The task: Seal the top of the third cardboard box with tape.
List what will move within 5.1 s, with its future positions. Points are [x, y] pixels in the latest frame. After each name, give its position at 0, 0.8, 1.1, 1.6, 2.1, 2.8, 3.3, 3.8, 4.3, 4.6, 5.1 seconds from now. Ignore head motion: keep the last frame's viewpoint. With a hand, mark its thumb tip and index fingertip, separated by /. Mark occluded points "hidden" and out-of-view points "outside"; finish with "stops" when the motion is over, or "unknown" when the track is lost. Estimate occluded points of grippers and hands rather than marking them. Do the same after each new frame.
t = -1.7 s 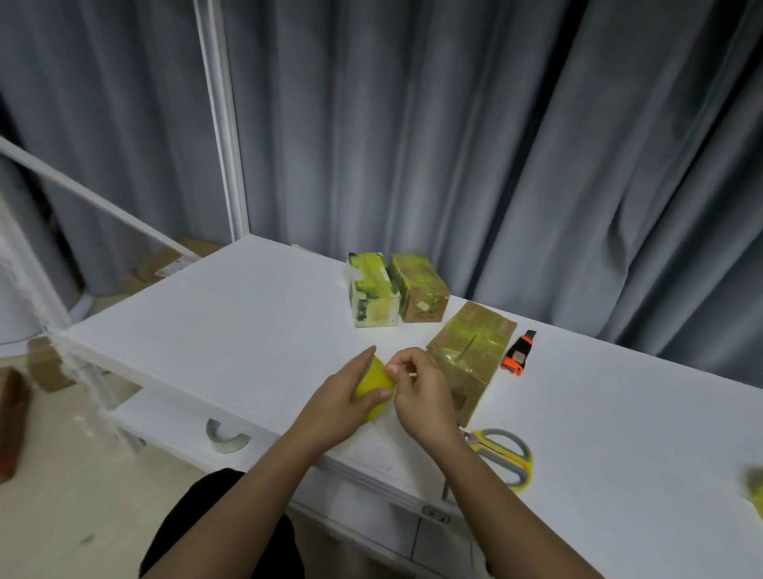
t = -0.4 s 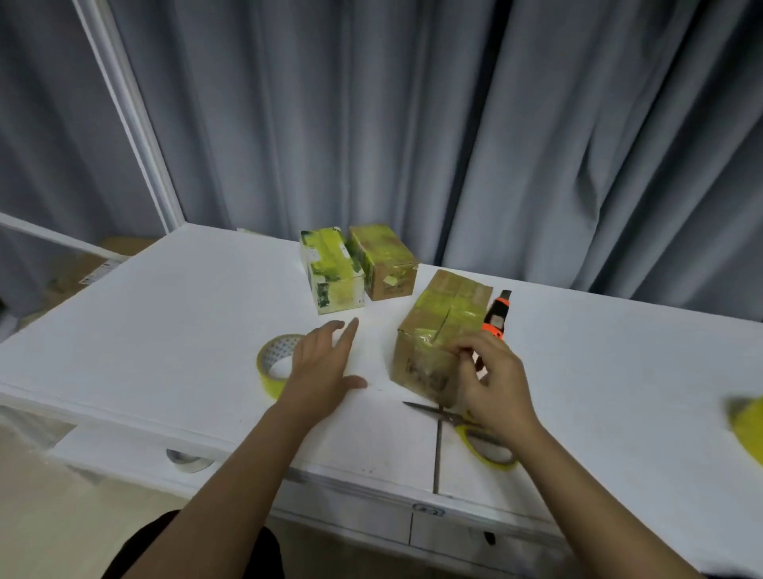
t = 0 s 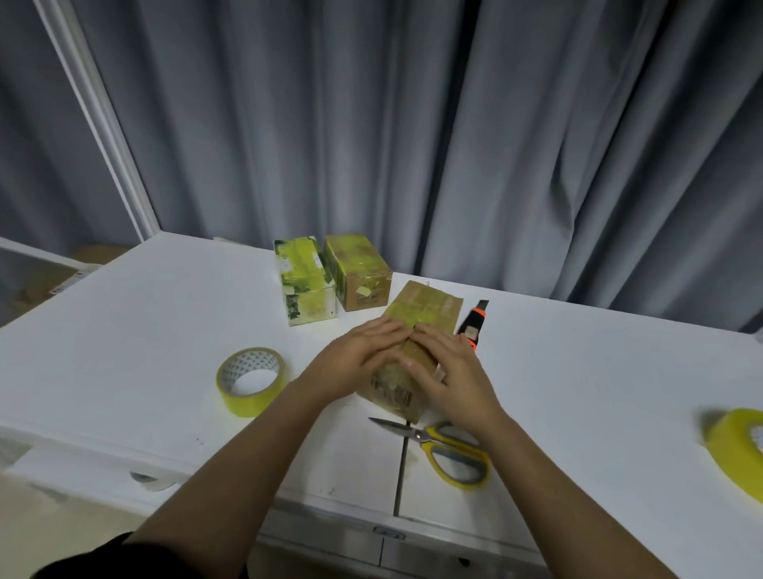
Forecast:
small yellow tape roll: [252, 381] [252, 381] [252, 381] [252, 381] [252, 381] [252, 381] [254, 375] [289, 382] [316, 370] [319, 372] [356, 407]
large brown cardboard box with shipping label: [411, 346] [409, 343] [409, 340] [396, 346] [384, 344] [396, 350] [393, 362] stops
yellow-handled scissors: [436, 445] [436, 445] [436, 445] [436, 445] [436, 445] [430, 440] [522, 423] [492, 433] stops
left hand: [401, 350]/[412, 324] [391, 374]/[406, 322] [391, 388]/[404, 320] [387, 373]/[402, 335] [365, 305]/[342, 308] [338, 333]/[317, 308] [273, 410]/[267, 380] [286, 409]/[291, 393] [309, 407]/[316, 387] [320, 407]/[329, 381] [367, 395]/[371, 386]
right hand: [401, 358]/[405, 333] [393, 390]/[408, 331] [394, 387]/[410, 320] [422, 388]/[405, 326] [409, 342]/[436, 313] [443, 448]/[442, 422] [536, 443]/[541, 435] [380, 394]/[387, 359] [326, 365]/[330, 328] [343, 367]/[333, 365] [424, 322]/[412, 334]

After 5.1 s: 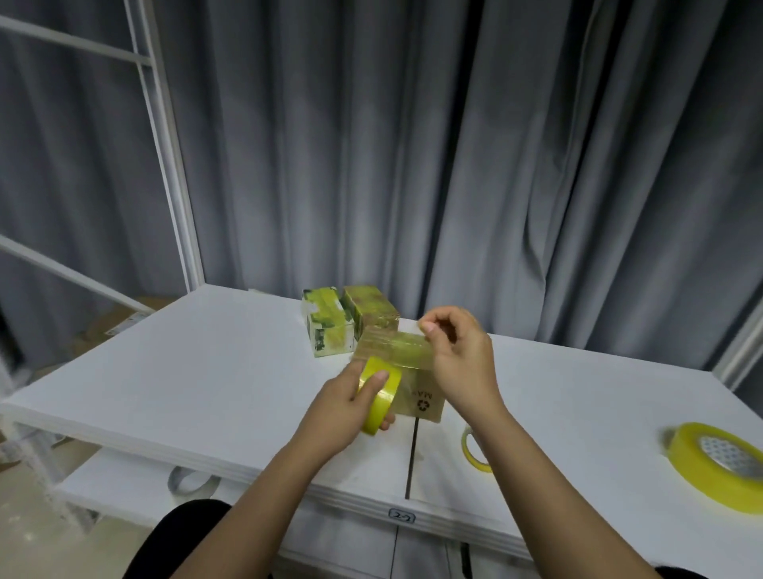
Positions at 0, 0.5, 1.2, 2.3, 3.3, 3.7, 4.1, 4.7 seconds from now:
small yellow tape roll: [378, 395] [435, 403] [473, 373] [383, 305] [360, 359] [355, 366] [359, 375] [372, 395]
large brown cardboard box with shipping label: [403, 372] [402, 365] [410, 384] [408, 390] [408, 390] [408, 390] [406, 389] [391, 355]
left hand: [389, 374]/[391, 371] [376, 363]/[378, 360] [430, 394]/[402, 371] [388, 283]/[391, 291] [393, 340]/[374, 345] [389, 347]/[371, 356] [387, 346]/[371, 359] [378, 377]/[366, 367]
right hand: [425, 325]/[418, 328] [432, 333]/[427, 339] [478, 306]/[472, 313] [453, 299]/[455, 303] [454, 356]/[457, 360] [454, 401]/[460, 390] [421, 360]/[428, 347] [401, 351]/[408, 365]

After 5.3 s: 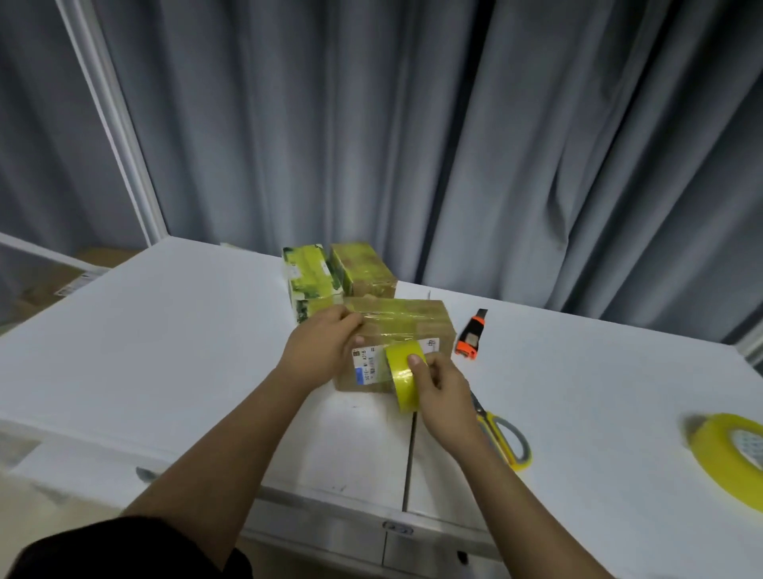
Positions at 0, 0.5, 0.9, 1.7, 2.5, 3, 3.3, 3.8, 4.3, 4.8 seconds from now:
small yellow tape roll: [408, 375] [376, 314] [423, 370] [427, 409] [379, 330] [432, 395] [430, 425] [428, 400] [362, 331] [424, 436]
large brown cardboard box with shipping label: [393, 341] [376, 374] [373, 365] [376, 366] [364, 393] [380, 376] [382, 377] [377, 381] [363, 394] [380, 381]
left hand: [361, 330]/[359, 318] [388, 375]/[345, 325] [385, 395]/[346, 330] [403, 353]/[398, 324] [347, 351]/[330, 351] [379, 405]/[338, 347] [381, 402]/[338, 337] [384, 379]/[391, 336] [372, 409]/[326, 336] [380, 410]/[336, 335]
right hand: [411, 355]/[415, 376] [377, 308]/[377, 284] [409, 348]/[401, 334] [409, 396]/[403, 358] [367, 318]/[373, 294] [407, 371]/[400, 348] [404, 403]/[400, 375] [426, 409]/[409, 351] [359, 303]/[354, 294] [402, 396]/[398, 383]

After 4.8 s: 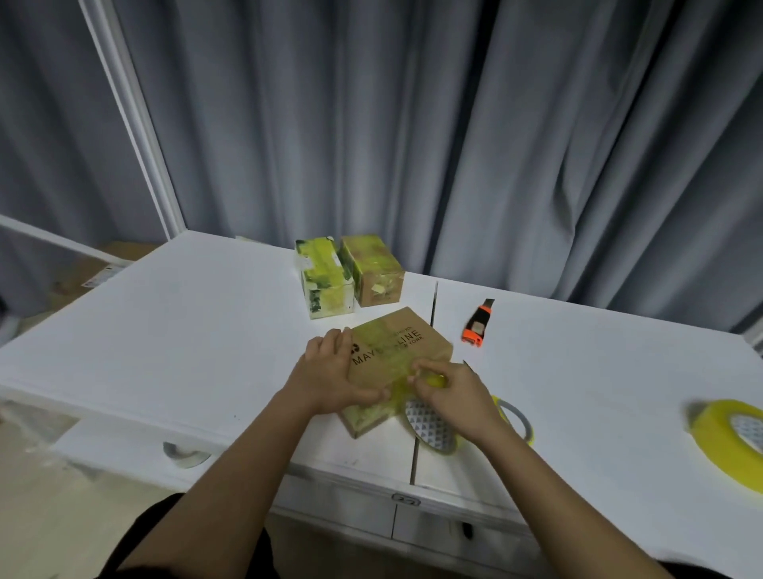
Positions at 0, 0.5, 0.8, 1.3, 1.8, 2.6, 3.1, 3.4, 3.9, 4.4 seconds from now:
small yellow tape roll: [430, 415] [424, 412] [417, 331] [405, 332] [405, 396] [381, 372] [373, 387] stops
large brown cardboard box with shipping label: [389, 365] [384, 366] [374, 364] [372, 346] [385, 338] [397, 325] stops
yellow-handled scissors: [509, 417] [509, 417] [509, 417] [509, 417] [509, 417] [509, 417] [509, 417] [509, 417] [503, 415] [469, 411]
left hand: [389, 391]/[348, 322] [388, 390]/[407, 339] [379, 334]/[380, 315] [372, 365]/[344, 304] [377, 364]/[361, 298] [376, 338]/[371, 339] [376, 364]/[375, 387] [371, 359]/[362, 355] stops
right hand: [410, 378]/[406, 366] [404, 381]/[420, 382] [426, 334]/[434, 299] [401, 289]/[394, 285] [389, 361]/[409, 362] [390, 317]/[387, 300] [387, 316]/[389, 296] [475, 351]/[469, 339] [487, 403]/[511, 423] [438, 403]/[465, 396]

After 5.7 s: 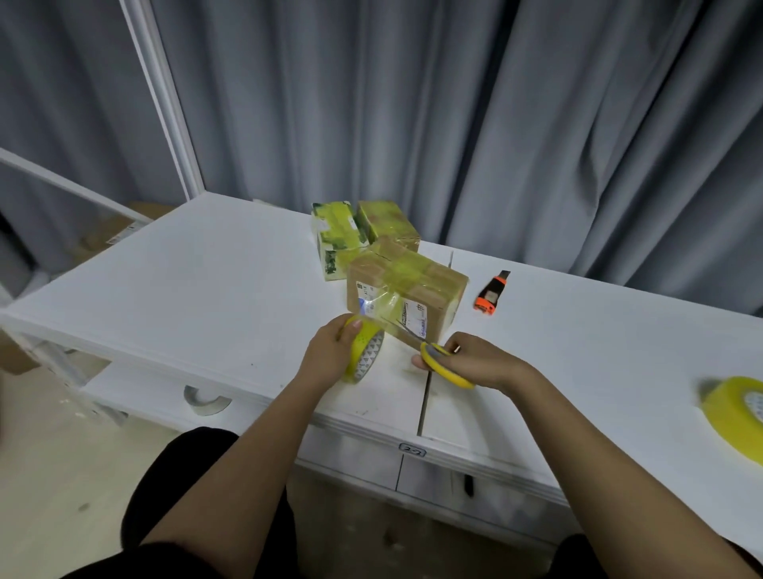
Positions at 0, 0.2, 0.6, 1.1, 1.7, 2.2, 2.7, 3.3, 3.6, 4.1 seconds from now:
small yellow tape roll: [364, 349] [363, 349] [361, 347] [359, 348] [355, 345] [350, 348] [329, 329] [344, 331] stops
large brown cardboard box with shipping label: [405, 293] [405, 293] [405, 293] [405, 293] [404, 294] [413, 294] [455, 314] [500, 365] [511, 367] [533, 347]
yellow-handled scissors: [432, 356] [416, 348] [409, 338] [417, 367] stops
left hand: [355, 320]/[359, 318] [355, 320]/[358, 318] [353, 321]/[356, 318] [352, 324]/[356, 318] [352, 324]/[359, 322] [348, 331]/[354, 321] [334, 350]/[349, 323] [489, 314]/[473, 290] [490, 317]/[475, 292] [555, 344]/[557, 301]
right hand: [420, 348]/[432, 369] [398, 339]/[402, 348] [383, 339]/[420, 344] [417, 364]/[439, 359] [382, 289]/[383, 261] [405, 309]/[391, 257] [457, 318]/[468, 259] [515, 335]/[516, 304] [494, 377]/[512, 331] [569, 326]/[549, 314]

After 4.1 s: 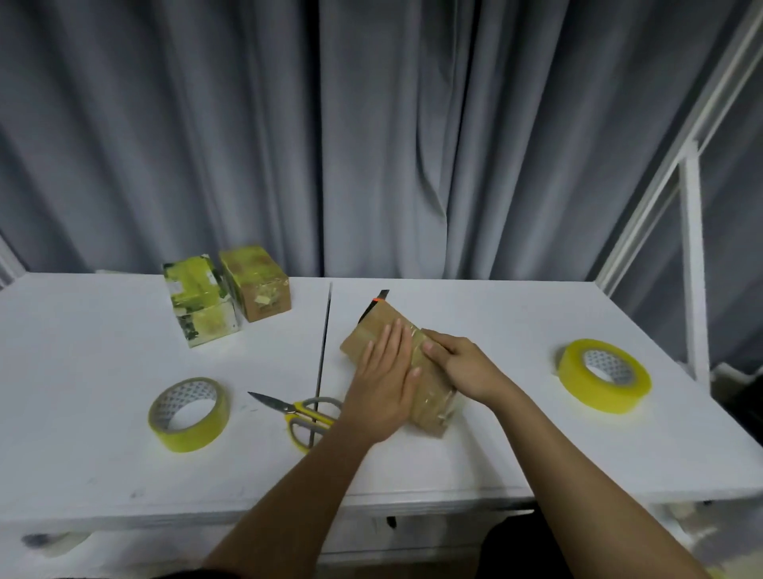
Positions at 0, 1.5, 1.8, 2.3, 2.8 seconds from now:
large brown cardboard box with shipping label: [403, 367] [402, 362] [402, 364] [394, 303] [312, 280]
left hand: [412, 363]/[406, 321] [365, 349]/[355, 330] [375, 348]/[338, 324] [392, 355]/[374, 314] [249, 292]/[243, 268]
right hand: [421, 342]/[404, 334] [397, 362]/[393, 332] [418, 381]/[410, 348] [407, 295]/[417, 311] [325, 260]/[325, 268]

